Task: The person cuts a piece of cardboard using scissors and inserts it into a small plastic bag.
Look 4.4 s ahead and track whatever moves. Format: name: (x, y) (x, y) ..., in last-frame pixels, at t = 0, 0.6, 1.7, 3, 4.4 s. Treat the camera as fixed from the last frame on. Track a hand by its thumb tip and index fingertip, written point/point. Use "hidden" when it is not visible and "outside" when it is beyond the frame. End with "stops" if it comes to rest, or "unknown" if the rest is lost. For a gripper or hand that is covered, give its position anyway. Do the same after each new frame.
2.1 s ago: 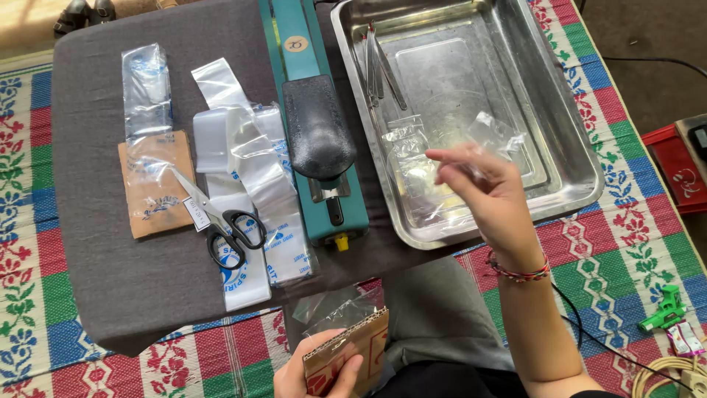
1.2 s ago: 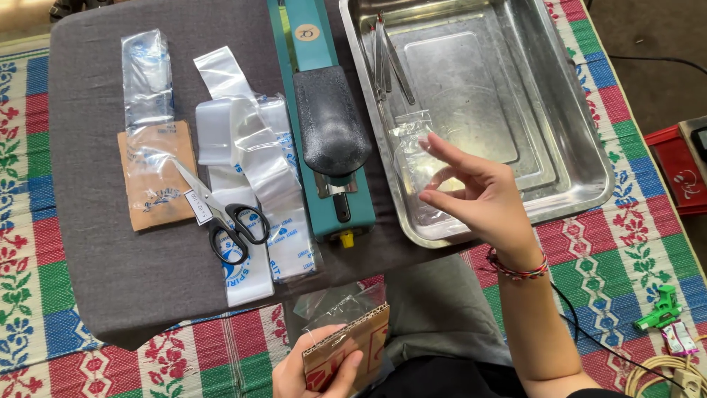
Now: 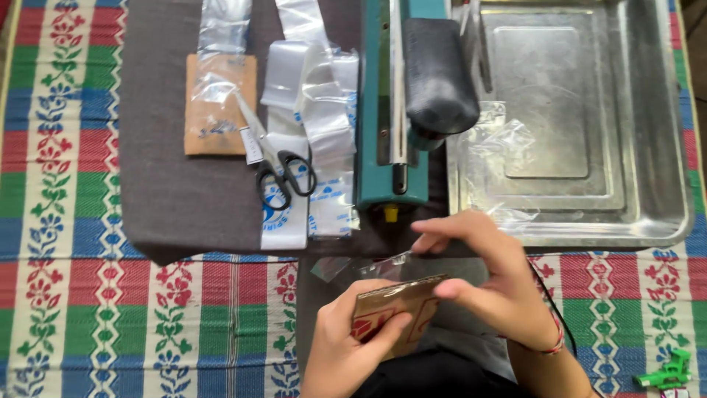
cardboard piece with red print: (398, 313) (393, 314) (340, 283) (360, 309) (373, 301)
clear plastic strip: (381, 269) (409, 291) (374, 286) (422, 221) (364, 255)
left hand: (405, 315)/(394, 289) (404, 315)/(392, 286) (339, 281)/(325, 260) (357, 301)/(354, 286) (374, 294)/(370, 275)
right hand: (436, 290)/(418, 227) (417, 284)/(417, 238) (374, 306)/(351, 282) (416, 253)/(409, 248) (477, 376)/(437, 334)

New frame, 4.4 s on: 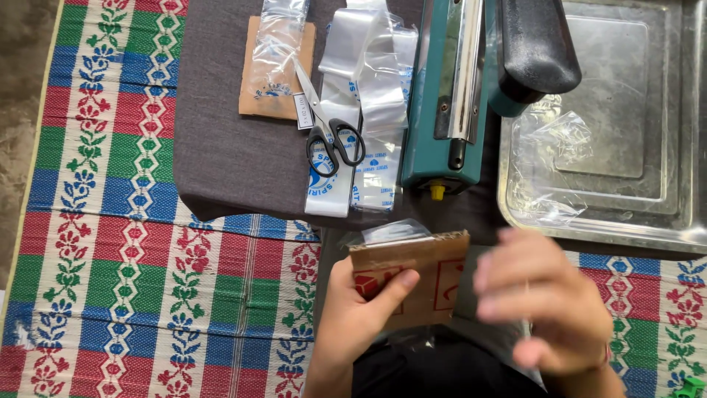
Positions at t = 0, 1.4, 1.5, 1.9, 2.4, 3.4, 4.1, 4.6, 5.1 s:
cardboard piece with red print: (410, 281) (398, 252) (396, 249) (408, 243) (407, 239) (396, 225) (396, 226) (394, 224) (390, 227)
clear plastic strip: (398, 238) (398, 234) (396, 230) (408, 232) (407, 234) (398, 229) (401, 238) (399, 234) (401, 253)
left hand: (413, 273)/(408, 256) (382, 238)/(373, 216) (380, 233)/(370, 213) (379, 231)/(395, 210) (404, 231)/(395, 219) (402, 214)/(399, 225) (397, 209)/(397, 224) (389, 206)/(393, 218) (387, 219)/(387, 231)
right hand: (529, 358)/(484, 316) (451, 259)/(433, 237) (427, 279)/(426, 227) (424, 264)/(428, 223) (446, 265)/(438, 217) (428, 254)/(421, 223) (417, 272)/(418, 234) (406, 285)/(411, 226) (447, 279)/(415, 218)

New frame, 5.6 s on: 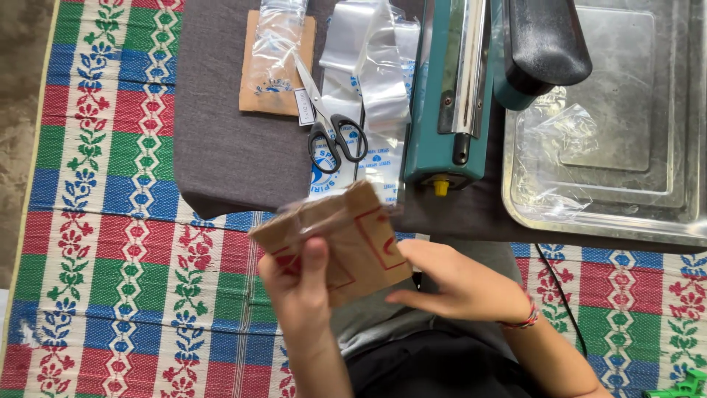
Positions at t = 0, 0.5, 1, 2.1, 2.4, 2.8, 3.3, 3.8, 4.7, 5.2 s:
cardboard piece with red print: (335, 245) (336, 282) (325, 300) (369, 249) (369, 243) (381, 243) (377, 237) (374, 236) (367, 228) (369, 226)
black-handled scissors: (325, 116) (317, 116) (331, 130) (480, 219) (488, 227) (516, 244) (517, 236) (506, 229) (511, 226) (503, 225)
clear plastic strip: (335, 232) (337, 269) (325, 288) (372, 232) (373, 226) (378, 230) (374, 230) (374, 231) (370, 229) (369, 226)
left hand: (318, 243)/(320, 225) (325, 290)/(331, 268) (314, 312)/(332, 286) (359, 262)/(366, 247) (361, 256)/(368, 243) (373, 292)/(360, 224) (385, 251)/(383, 229) (376, 235)/(376, 222) (361, 237)/(367, 223) (357, 235)/(363, 226)
right hand: (388, 301)/(390, 279) (326, 172)/(347, 162) (345, 164)/(374, 161) (386, 284)/(396, 265) (397, 285)/(405, 257) (404, 276)/(412, 251) (407, 270)/(422, 235) (408, 269)/(409, 231) (407, 268)/(421, 241) (411, 277)/(424, 236)

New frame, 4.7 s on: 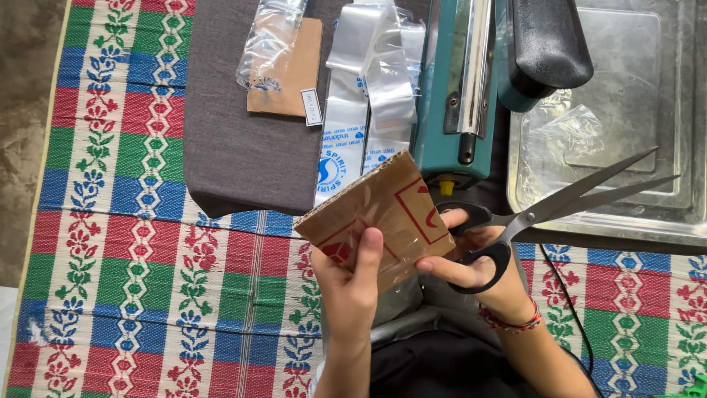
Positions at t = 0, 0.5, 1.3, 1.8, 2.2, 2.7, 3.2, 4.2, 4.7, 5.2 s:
cardboard piece with red print: (379, 222) (380, 221) (422, 227) (438, 236) (440, 240) (425, 258) (451, 234) (420, 198) (417, 207) (432, 311)
black-handled scissors: (524, 219) (515, 219) (556, 204) (564, 204) (568, 201) (564, 217) (599, 210) (566, 213) (591, 212) (575, 275)
clear plastic strip: (381, 223) (380, 221) (415, 205) (423, 213) (404, 213) (401, 217) (436, 236) (403, 206) (413, 232) (417, 298)
left hand: (374, 230)/(379, 217) (370, 228)/(375, 220) (424, 236)/(413, 216) (365, 234)/(415, 229) (366, 218)/(397, 222) (370, 195)/(386, 164) (429, 231)/(428, 242) (402, 228)/(390, 194) (395, 239)/(386, 205) (381, 310)/(398, 300)
right hand: (417, 263)/(431, 236) (421, 272)/(434, 232) (434, 247)/(460, 211) (440, 248)/(448, 237) (457, 257)/(467, 241) (447, 274)/(463, 242) (462, 249)/(489, 219) (438, 250)/(456, 200) (463, 257)/(481, 207) (648, 339)/(550, 312)

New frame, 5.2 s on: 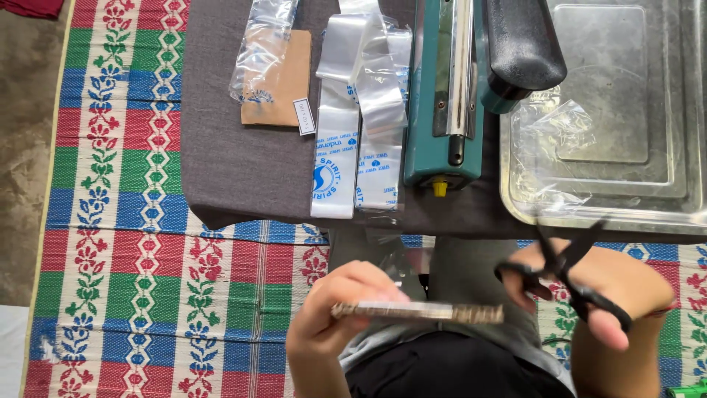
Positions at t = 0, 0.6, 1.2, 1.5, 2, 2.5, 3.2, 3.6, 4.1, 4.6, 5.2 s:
cardboard piece with red print: (418, 313) (412, 378) (447, 358) (458, 348) (451, 338) (446, 336) (448, 344) (459, 352) (454, 352) (449, 346) (443, 339)
black-handled scissors: (558, 271) (544, 366) (543, 364) (543, 360) (529, 352) (521, 351) (524, 363) (526, 367) (526, 368) (520, 364) (505, 355)
clear plastic strip: (403, 301) (412, 376) (447, 352) (456, 341) (449, 331) (444, 330) (448, 339) (459, 346) (454, 347) (449, 341) (440, 336)
left hand: (369, 314)/(384, 303) (370, 366)/(401, 362) (391, 343)/(419, 339) (396, 336)/(430, 329) (393, 328)/(417, 314) (385, 323)/(405, 313) (388, 330)/(416, 318) (401, 335)/(428, 323) (394, 333)/(426, 325) (391, 328)/(410, 322) (387, 322)/(400, 318)
right hand: (624, 332)/(539, 309) outside/(569, 350) outside/(557, 392) outside/(546, 388) outside/(544, 381) (611, 396)/(549, 378) outside/(529, 395) outside/(509, 388) outside/(530, 391) outside/(529, 381) outside/(536, 385)

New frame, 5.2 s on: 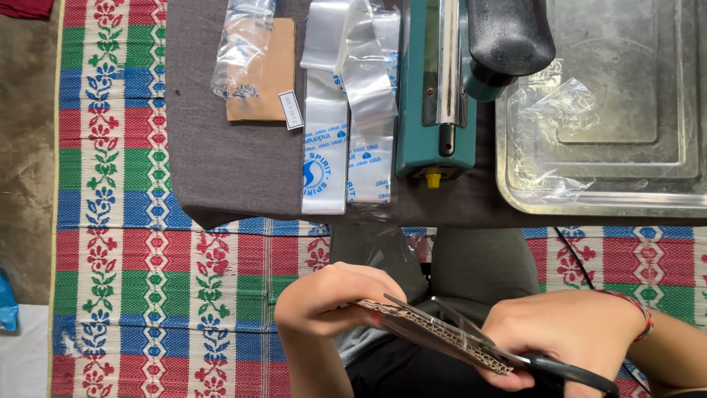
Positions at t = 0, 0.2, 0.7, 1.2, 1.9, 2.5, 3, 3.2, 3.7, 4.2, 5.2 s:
cardboard piece with red print: (434, 337) (434, 339) (433, 336) (434, 337) (438, 340) (439, 340) (451, 339) (453, 298) (436, 251) (461, 300) (428, 257)
black-handled scissors: (499, 352) (497, 351) (489, 345) (484, 340) (481, 338) (476, 332) (483, 317) (520, 248) (606, 204) (674, 131) (681, 183)
clear plastic strip: (431, 334) (431, 334) (429, 332) (429, 333) (430, 335) (429, 335) (437, 332) (426, 281) (402, 248) (422, 245) (373, 240)
left hand: (376, 322)/(391, 315) (374, 321)/(392, 316) (376, 320)/(392, 315) (379, 319)/(401, 312) (382, 322)/(404, 315) (385, 322)/(413, 312) (399, 323)/(423, 315) (397, 293)/(399, 284) (419, 267)/(411, 242) (431, 267)/(439, 255) (382, 246)/(381, 230)
right hand: outside/(531, 382) outside/(528, 380) outside/(523, 376) outside/(508, 375) (561, 386)/(511, 364) (559, 384)/(507, 353) (573, 374)/(513, 341) (522, 359)/(490, 304) (475, 216)/(486, 221) (566, 153)/(580, 149) (591, 195)/(608, 191)

